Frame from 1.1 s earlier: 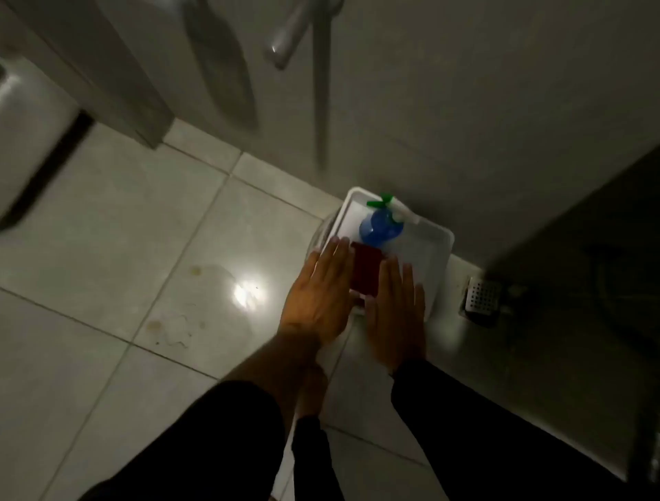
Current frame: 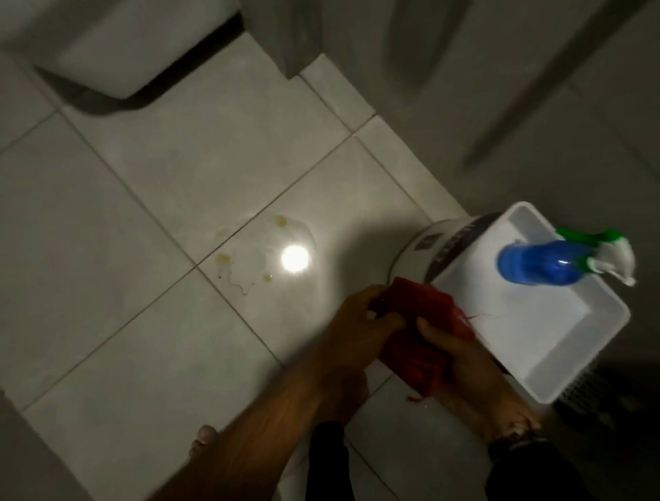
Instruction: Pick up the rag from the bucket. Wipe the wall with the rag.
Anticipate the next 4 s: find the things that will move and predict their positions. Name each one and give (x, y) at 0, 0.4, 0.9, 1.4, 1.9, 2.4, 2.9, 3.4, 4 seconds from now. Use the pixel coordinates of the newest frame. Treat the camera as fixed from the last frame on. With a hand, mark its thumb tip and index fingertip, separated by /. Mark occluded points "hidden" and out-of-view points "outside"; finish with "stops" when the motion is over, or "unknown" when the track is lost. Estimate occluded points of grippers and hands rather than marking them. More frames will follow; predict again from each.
red rag: (421, 333) (270, 276) (202, 256) (235, 317) (282, 266) (268, 216) (237, 238) (215, 272) (270, 260)
left hand: (391, 313)/(390, 289) (212, 307)/(193, 301) (196, 302)/(176, 287) stops
right hand: (401, 319)/(388, 299) (262, 269)/(262, 255) (204, 259)/(199, 235) (239, 324)/(230, 302) (276, 272)/(289, 247) (267, 228)/(276, 202) (235, 244)/(237, 215) (218, 290)/(219, 262) (264, 273)/(271, 245)

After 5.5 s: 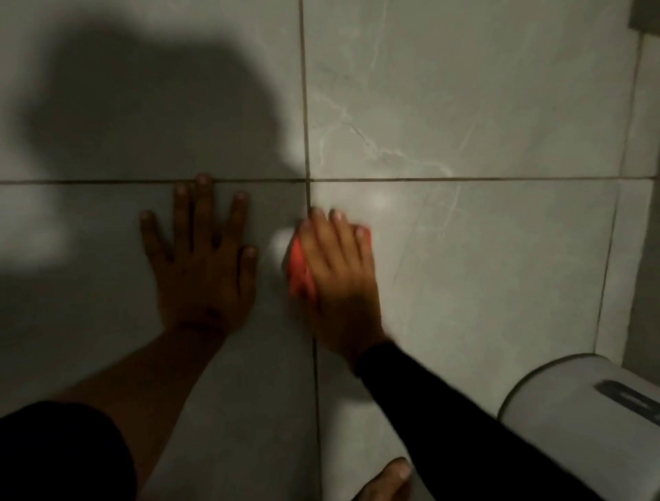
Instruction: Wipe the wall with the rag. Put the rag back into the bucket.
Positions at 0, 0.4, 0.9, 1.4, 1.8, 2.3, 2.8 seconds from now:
red rag: (311, 263) (324, 215) (451, 200) (319, 363) outside outside outside
left hand: (243, 249)/(229, 193) (243, 248)/(232, 193) (244, 250)/(229, 196) (254, 277)/(243, 225) outside outside outside
right hand: (304, 271)/(314, 223) (315, 224)/(337, 174) (432, 196)/(462, 167) (312, 377)/(316, 330) outside outside outside

